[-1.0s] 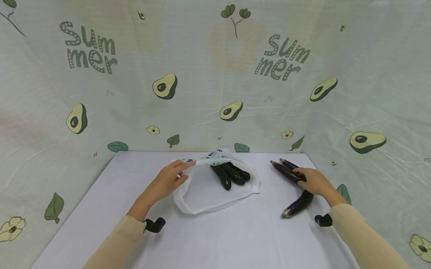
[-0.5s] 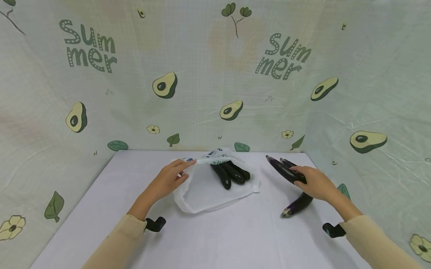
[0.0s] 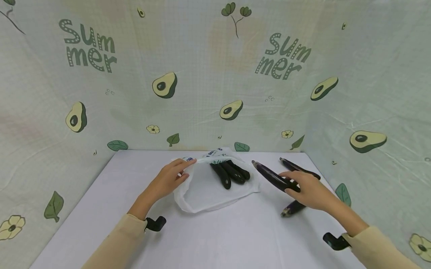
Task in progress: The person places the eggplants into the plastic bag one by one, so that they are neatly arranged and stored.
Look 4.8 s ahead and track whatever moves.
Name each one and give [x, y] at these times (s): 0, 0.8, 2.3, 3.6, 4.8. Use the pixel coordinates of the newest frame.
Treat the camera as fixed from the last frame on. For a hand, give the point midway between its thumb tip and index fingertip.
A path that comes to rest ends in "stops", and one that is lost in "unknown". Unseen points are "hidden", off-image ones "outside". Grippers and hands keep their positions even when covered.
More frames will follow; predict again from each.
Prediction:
long dark purple eggplant: [274, 178] [246, 186] [216, 172] [210, 175] [212, 176]
right hand: [286, 185] [254, 192] [221, 179] [215, 184] [232, 183]

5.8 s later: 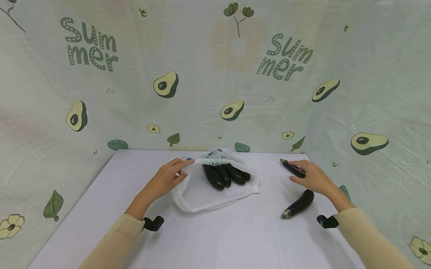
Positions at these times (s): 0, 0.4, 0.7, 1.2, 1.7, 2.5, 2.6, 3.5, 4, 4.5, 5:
long dark purple eggplant: [298, 170] [298, 170] [299, 171] [298, 172] [298, 172] [294, 171] [294, 172] [270, 187] [244, 190] [222, 186] [212, 185]
right hand: [293, 172] [302, 171] [306, 173] [307, 177] [310, 178] [305, 177] [304, 178] [279, 192] [253, 197] [232, 196] [218, 193]

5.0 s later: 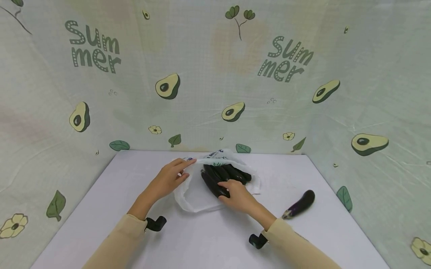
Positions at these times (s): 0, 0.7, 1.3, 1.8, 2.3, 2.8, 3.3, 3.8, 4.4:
long dark purple eggplant: [213, 185] [208, 185] [207, 184] [204, 180] stops
right hand: [219, 193] [214, 194] [212, 194] [208, 189] [206, 186] [217, 191] [272, 189] [301, 192] [310, 202]

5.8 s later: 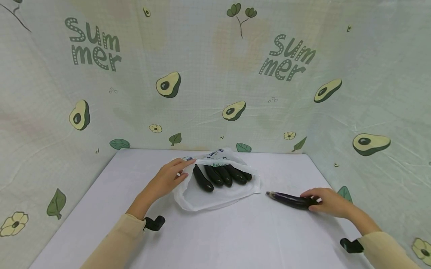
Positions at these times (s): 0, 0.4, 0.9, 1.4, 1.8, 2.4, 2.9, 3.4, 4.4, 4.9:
curved purple eggplant: [292, 201] [286, 201] [270, 195] [250, 190] [231, 188] [211, 186] [203, 185] [199, 184] [195, 186] [194, 186]
right hand: [309, 207] [301, 208] [282, 202] [261, 198] [241, 197] [219, 195] [209, 193] [204, 193] [200, 194] [197, 191]

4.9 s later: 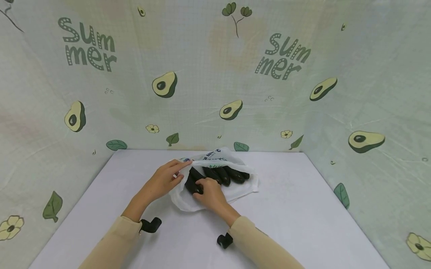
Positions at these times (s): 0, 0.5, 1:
right hand: [195, 191] [194, 191] [204, 194]

